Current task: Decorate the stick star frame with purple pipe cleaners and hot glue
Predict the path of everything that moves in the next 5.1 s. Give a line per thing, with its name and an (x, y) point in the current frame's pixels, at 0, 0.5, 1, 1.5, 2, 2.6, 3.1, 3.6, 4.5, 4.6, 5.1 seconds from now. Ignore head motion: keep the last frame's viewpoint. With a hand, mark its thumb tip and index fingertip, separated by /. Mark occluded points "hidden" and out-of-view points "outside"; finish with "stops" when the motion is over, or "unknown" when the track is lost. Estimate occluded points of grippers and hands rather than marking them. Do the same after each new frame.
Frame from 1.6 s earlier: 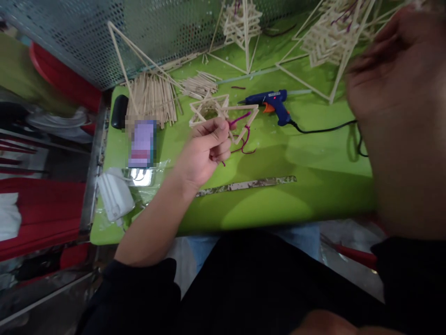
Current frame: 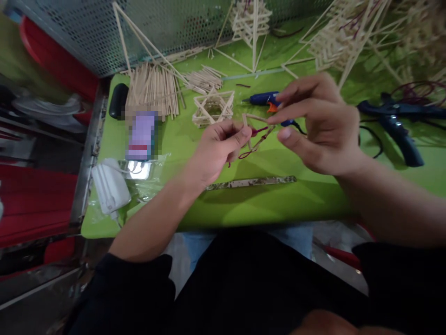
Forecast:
small stick triangle with purple cord: (256, 130) (262, 135) (263, 139) (264, 136) (260, 131) (253, 126) (244, 113) (248, 119) (261, 136) (261, 135) (264, 140)
left hand: (268, 128)/(244, 142) (274, 136)/(252, 144) (277, 139)/(254, 150) (275, 136)/(252, 148) (266, 131)/(244, 146) (260, 120)/(240, 141) (246, 106)/(230, 132) (255, 114)/(237, 138) (273, 136)/(249, 144) (264, 134)/(246, 144) (253, 143)/(248, 150)
right hand: (273, 141)/(269, 120) (266, 143)/(266, 141) (272, 143)/(265, 130) (280, 121)/(282, 106) (300, 90)/(299, 108) (360, 47)/(322, 110) outside/(361, 67) outside/(402, 36) (269, 142)/(272, 142) (266, 145)/(274, 140) (276, 125)/(281, 138)

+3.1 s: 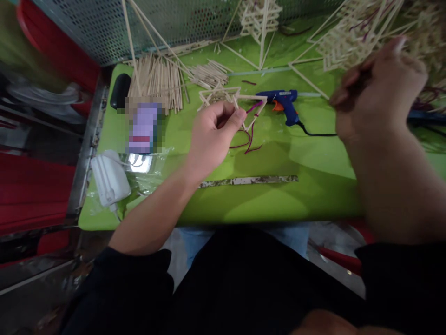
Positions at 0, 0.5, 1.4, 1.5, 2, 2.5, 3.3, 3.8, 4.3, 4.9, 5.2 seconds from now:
small stick triangle with purple cord: (252, 109) (255, 116) (267, 133) (266, 133) (269, 138) (266, 137) (263, 139) (269, 144) stops
left hand: (255, 102)/(236, 128) (263, 110)/(242, 134) (280, 133)/(254, 141) (270, 131)/(251, 141) (258, 140)/(252, 147) (279, 137)/(256, 142) (263, 132)/(258, 134) (278, 151)/(267, 145) (277, 144)/(260, 146) (271, 138)/(271, 141) (266, 140)/(267, 145)
right hand: outside/(370, 69) outside/(415, 38) (275, 140)/(278, 140) (272, 142)/(279, 138) (284, 122)/(287, 136) (273, 140)/(276, 143) (275, 140)/(277, 142) (268, 154)/(272, 150) (272, 146)/(270, 140) (263, 150)/(274, 147) (268, 145)/(273, 145)

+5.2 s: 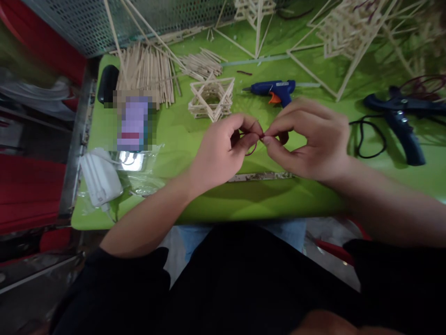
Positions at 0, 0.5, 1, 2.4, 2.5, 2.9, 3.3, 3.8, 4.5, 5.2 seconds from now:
left hand: (259, 135)/(261, 140) (276, 129)/(256, 143) (281, 129)/(261, 142) (259, 125)/(253, 136) (261, 125)/(252, 134) (267, 129)/(253, 136) (273, 128)/(255, 139) (260, 130)/(256, 138) (242, 119)/(249, 124) (246, 121)/(252, 122)
right hand: (261, 140)/(267, 140) (257, 144)/(263, 138) (264, 144)/(263, 142) (251, 154)/(262, 120) (255, 150)/(264, 119) (258, 139)/(264, 113) (259, 137)/(258, 127) (264, 135)/(267, 136) (270, 138)/(267, 135) (249, 152)/(256, 127)

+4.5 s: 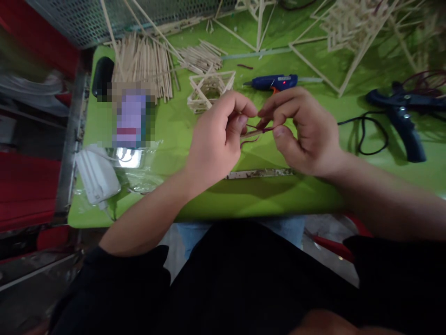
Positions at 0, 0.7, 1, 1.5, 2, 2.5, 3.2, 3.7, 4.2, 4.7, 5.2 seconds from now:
small stick triangle with purple cord: (254, 132) (255, 136) (256, 136) (260, 138) (262, 140) (261, 141) (257, 148) (264, 157) (265, 154) (264, 153) (262, 134)
left hand: (244, 113)/(251, 118) (249, 115)/(255, 117) (253, 113)/(256, 119) (256, 120)/(257, 132) (258, 119)/(257, 130) (261, 123)/(257, 132) (259, 121)/(256, 132) (259, 124)/(256, 136) (256, 122)/(248, 139) (251, 123)/(245, 141) (245, 107)/(240, 125)
right hand: (274, 133)/(270, 130) (251, 148)/(259, 122) (255, 143)/(259, 121) (262, 140)/(262, 119) (262, 139)/(259, 124) (260, 140)/(257, 131) (259, 137)/(252, 138) (250, 150)/(253, 144) (251, 149)/(267, 150) (250, 155)/(268, 152) (261, 128)/(265, 134)

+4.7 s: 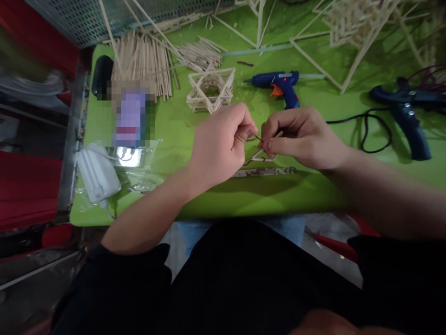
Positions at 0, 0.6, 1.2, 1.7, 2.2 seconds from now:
small stick triangle with purple cord: (263, 152) (262, 132) (266, 130) (265, 107) (249, 75)
blue hot glue gun: (281, 80) (281, 80) (281, 80) (281, 80) (295, 55)
left hand: (251, 122)/(245, 140) (244, 106)/(239, 124) (259, 127)/(260, 126) (262, 117)/(248, 131) (246, 88)/(235, 111)
right hand: (250, 154)/(268, 151) (261, 126)/(265, 133) (262, 128)/(268, 133) (281, 86)/(288, 103) (289, 68)/(307, 79)

